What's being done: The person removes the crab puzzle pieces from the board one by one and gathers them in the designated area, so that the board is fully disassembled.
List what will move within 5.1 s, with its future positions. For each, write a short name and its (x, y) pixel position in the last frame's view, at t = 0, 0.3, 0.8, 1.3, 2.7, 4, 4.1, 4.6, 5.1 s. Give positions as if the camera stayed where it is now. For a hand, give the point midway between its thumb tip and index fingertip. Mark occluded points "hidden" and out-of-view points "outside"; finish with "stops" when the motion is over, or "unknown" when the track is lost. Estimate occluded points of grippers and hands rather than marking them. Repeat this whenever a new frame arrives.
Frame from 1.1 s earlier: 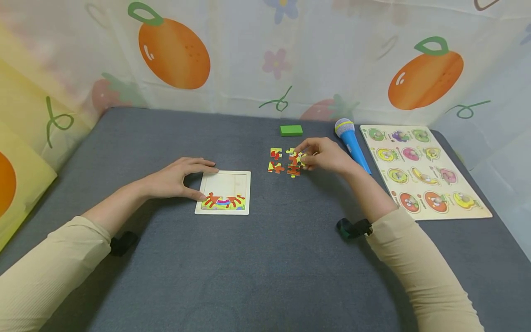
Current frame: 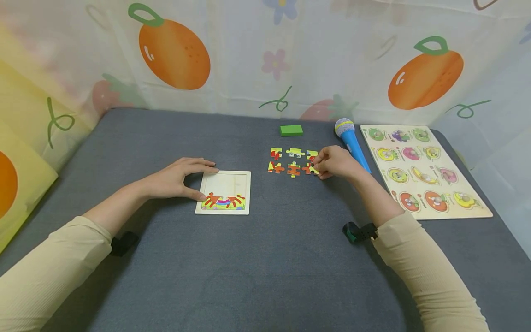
right hand: (309, 166) (308, 166) (309, 167) (310, 168) (253, 175) (212, 196) stops

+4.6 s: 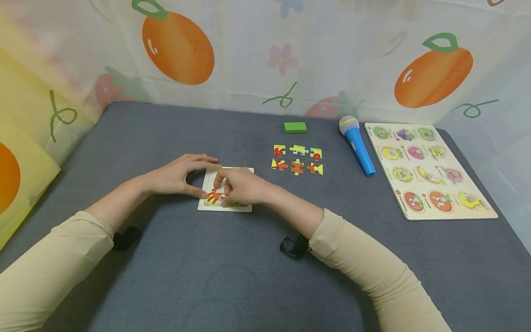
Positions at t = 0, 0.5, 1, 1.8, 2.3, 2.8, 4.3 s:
yellow puzzle corner piece with red crab legs: (212, 197) (212, 197) (212, 197) (212, 197) (212, 196) (212, 196) (239, 177)
right hand: (215, 196) (215, 197) (215, 196) (215, 195) (212, 188) (211, 188) (236, 170)

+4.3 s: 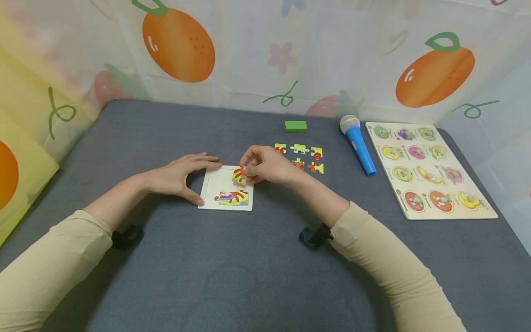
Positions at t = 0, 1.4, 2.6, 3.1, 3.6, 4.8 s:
yellow puzzle corner piece with red crab legs: (240, 176) (276, 179) (275, 179) (275, 179) (276, 179) hidden
right hand: (237, 169) (274, 172) (274, 174) (274, 172) (272, 172) (240, 184)

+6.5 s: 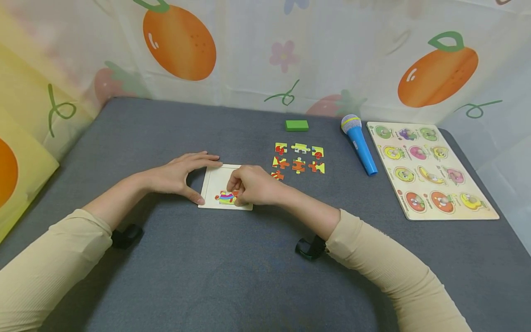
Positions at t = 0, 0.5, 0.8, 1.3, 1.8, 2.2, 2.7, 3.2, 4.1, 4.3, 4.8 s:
puzzle piece with rainbow crab belly: (226, 197) (226, 198) (226, 197) (225, 196) (226, 196) (225, 196) (227, 189) (239, 181) (278, 169) (284, 170) (294, 179)
right hand: (228, 197) (229, 198) (229, 197) (228, 197) (228, 191) (227, 190) (229, 183) (241, 175) (277, 165) (283, 165) (294, 173)

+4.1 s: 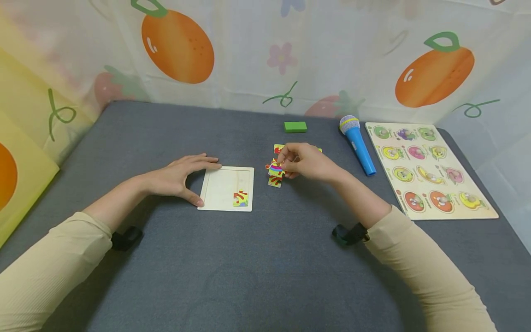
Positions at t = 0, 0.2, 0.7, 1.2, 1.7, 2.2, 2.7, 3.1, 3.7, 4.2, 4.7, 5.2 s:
puzzle piece with rainbow crab belly: (276, 170) (282, 171) (293, 180) (295, 184) stops
right hand: (275, 166) (282, 166) (293, 174) (295, 179) (293, 180) (294, 179) (294, 180) (290, 178) (277, 180) (258, 185) (244, 190) (238, 198)

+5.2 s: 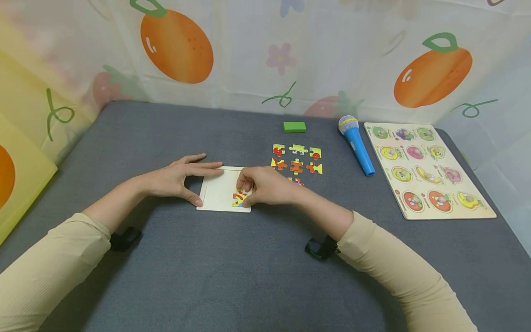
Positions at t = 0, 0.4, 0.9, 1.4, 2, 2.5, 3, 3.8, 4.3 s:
puzzle corner piece with crab legs and blue-green patch: (240, 199) (240, 199) (240, 199) (240, 199) (239, 199) (240, 198) (249, 189) (280, 177) (296, 178)
right hand: (237, 198) (237, 199) (237, 199) (237, 198) (237, 196) (239, 190) (247, 181) (275, 169) (294, 170)

